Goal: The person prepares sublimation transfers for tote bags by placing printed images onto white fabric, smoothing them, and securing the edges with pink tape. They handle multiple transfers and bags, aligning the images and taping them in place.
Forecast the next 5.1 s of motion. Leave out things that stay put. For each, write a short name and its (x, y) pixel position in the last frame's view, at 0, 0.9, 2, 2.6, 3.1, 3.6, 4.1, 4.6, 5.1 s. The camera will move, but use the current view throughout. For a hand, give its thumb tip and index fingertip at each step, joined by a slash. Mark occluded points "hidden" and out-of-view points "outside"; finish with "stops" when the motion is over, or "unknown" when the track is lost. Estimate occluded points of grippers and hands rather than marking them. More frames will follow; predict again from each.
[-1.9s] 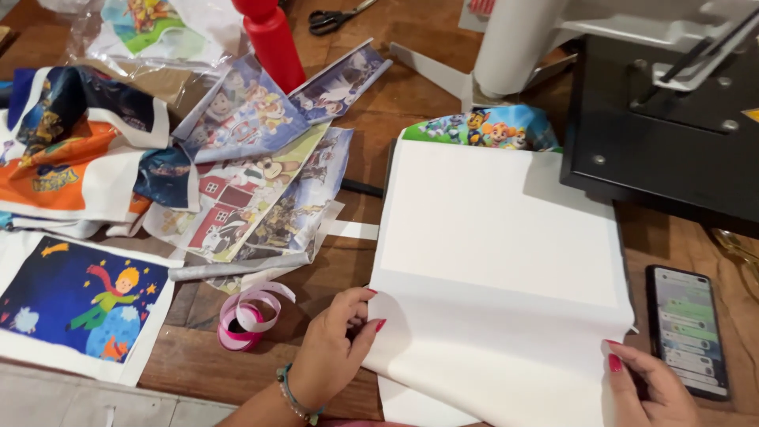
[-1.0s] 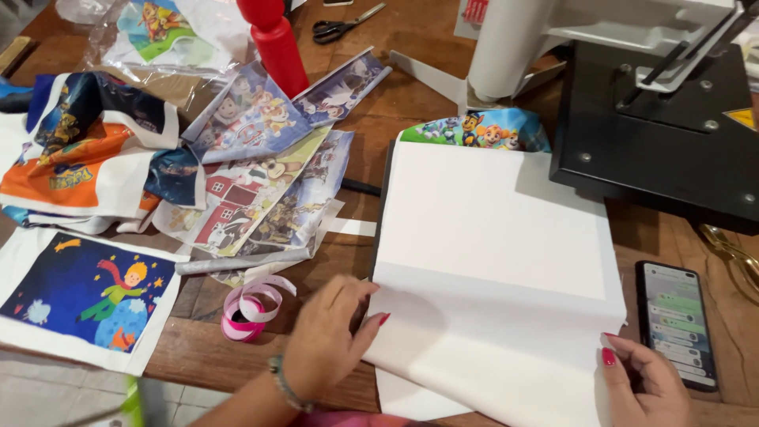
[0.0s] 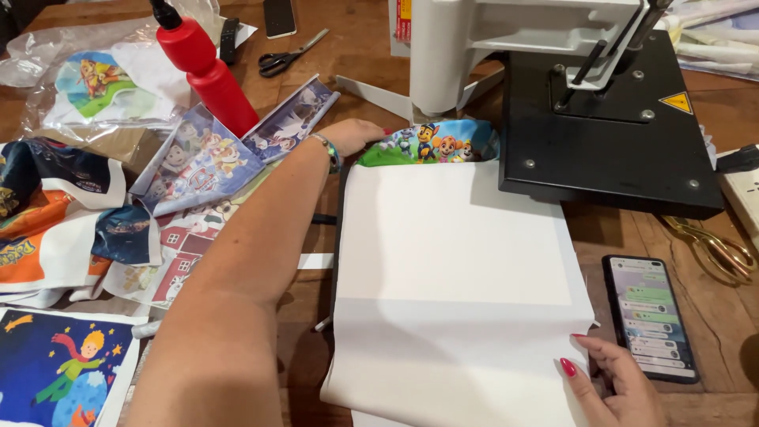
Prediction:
white fabric tote bag: (457, 291) (455, 294) (447, 297) (457, 312) (451, 310) (437, 288) (437, 289) (443, 297) (442, 310)
blue Paw Patrol printed fabric: (433, 144) (422, 142) (419, 150) stops
left hand: (381, 138)/(388, 139) (352, 148)/(353, 116) (365, 362)/(391, 328) (326, 375)/(316, 345) (343, 385)/(333, 354) (310, 361)/(312, 357) (333, 314)/(332, 313) (339, 320)/(341, 314) (327, 328)/(334, 314)
right hand: (566, 364)/(575, 339) (569, 365)/(573, 343) (570, 372)/(574, 348) (572, 373)/(592, 343) outside/(399, 404) (484, 385)/(447, 360) (509, 381)/(474, 339) (503, 399)/(457, 361) (472, 403)/(440, 375)

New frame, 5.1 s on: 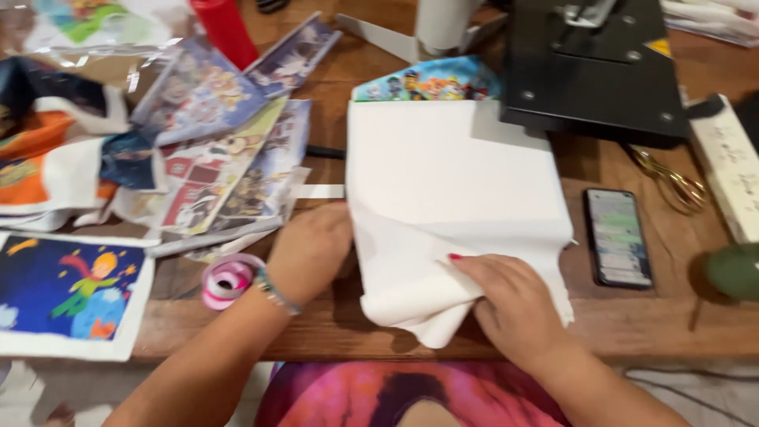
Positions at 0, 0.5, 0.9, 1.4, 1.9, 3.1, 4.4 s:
left hand: (350, 235)/(356, 223) (400, 325)/(406, 286) (439, 356)/(431, 284) (398, 288)/(408, 273) (397, 319)/(408, 299) (365, 96)/(360, 90) (203, 252)/(213, 246)
right hand: (481, 289)/(456, 264) (473, 345)/(462, 308) (500, 317)/(479, 290) (523, 289)/(503, 283) (496, 338)/(487, 317) (515, 326)/(515, 315) (534, 315)/(533, 301)

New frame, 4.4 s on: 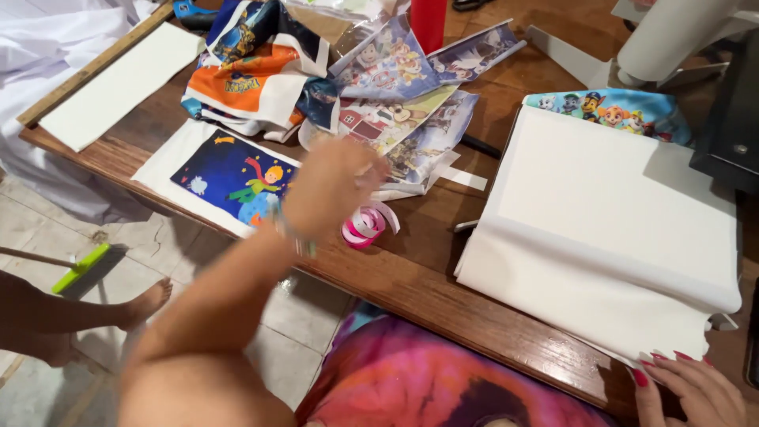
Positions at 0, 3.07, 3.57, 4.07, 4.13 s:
left hand: (375, 176)/(381, 175) (377, 246)/(355, 212) (372, 249)/(350, 222) stops

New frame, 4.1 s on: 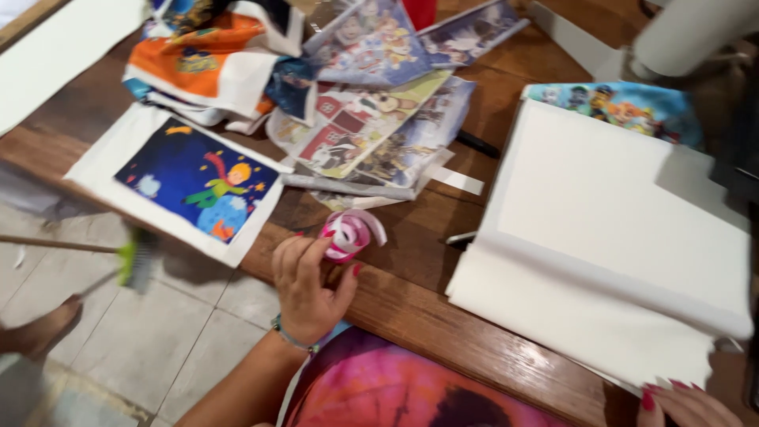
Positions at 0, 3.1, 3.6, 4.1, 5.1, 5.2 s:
right hand: (651, 392)/(649, 384) outside outside outside (668, 411)/(678, 410) (671, 412)/(679, 413)

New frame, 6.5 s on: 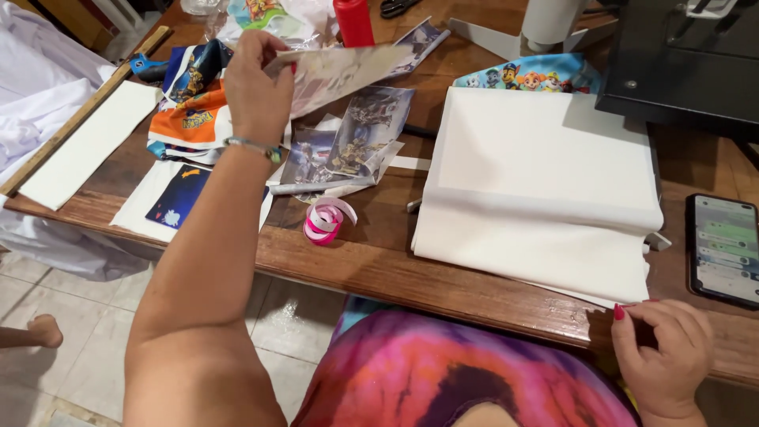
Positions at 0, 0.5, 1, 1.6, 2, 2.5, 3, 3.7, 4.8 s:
farm cartoon transfer sheet: (338, 74) (458, 157) (468, 185) (471, 201) (471, 201) (467, 203) (449, 202) (465, 201) (508, 265)
left hand: (291, 73)/(288, 55) (485, 262)/(493, 256) (502, 293)/(501, 285) (378, 253)/(375, 225) (401, 258)/(391, 214) (392, 263)/(379, 217) (382, 263)/(365, 220) (389, 255)/(381, 222) (423, 182)/(421, 170)
right hand: (622, 306)/(629, 311) (535, 285)/(541, 260) (508, 282)/(501, 267) (513, 274)/(506, 282) (514, 270)/(507, 281) (541, 296)/(545, 279) (727, 344)/outside (472, 306)/(450, 276) (626, 264)/(640, 239)

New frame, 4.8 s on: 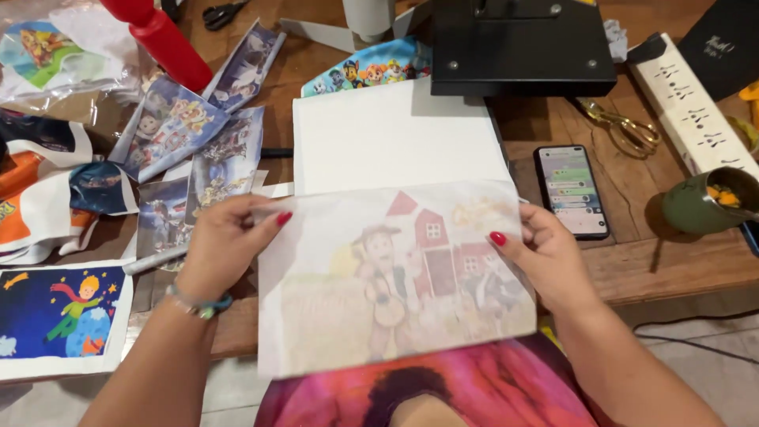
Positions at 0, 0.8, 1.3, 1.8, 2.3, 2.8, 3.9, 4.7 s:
farm cartoon transfer sheet: (395, 275) (393, 246) (403, 249) (389, 217) (392, 167) (392, 192) (379, 184) (379, 184)
left hand: (284, 219)/(279, 206) (293, 209)/(291, 207) (405, 189)/(380, 171) (400, 147)/(393, 151) (405, 101)/(394, 110) (410, 131)/(406, 130) (298, 249)/(293, 220) (275, 305)/(273, 319)
right hand: (495, 239)/(502, 209) (509, 276)/(514, 270) (493, 275)/(507, 245) (485, 240)/(487, 222) (482, 241)/(478, 204) (496, 209)/(492, 180) unknown

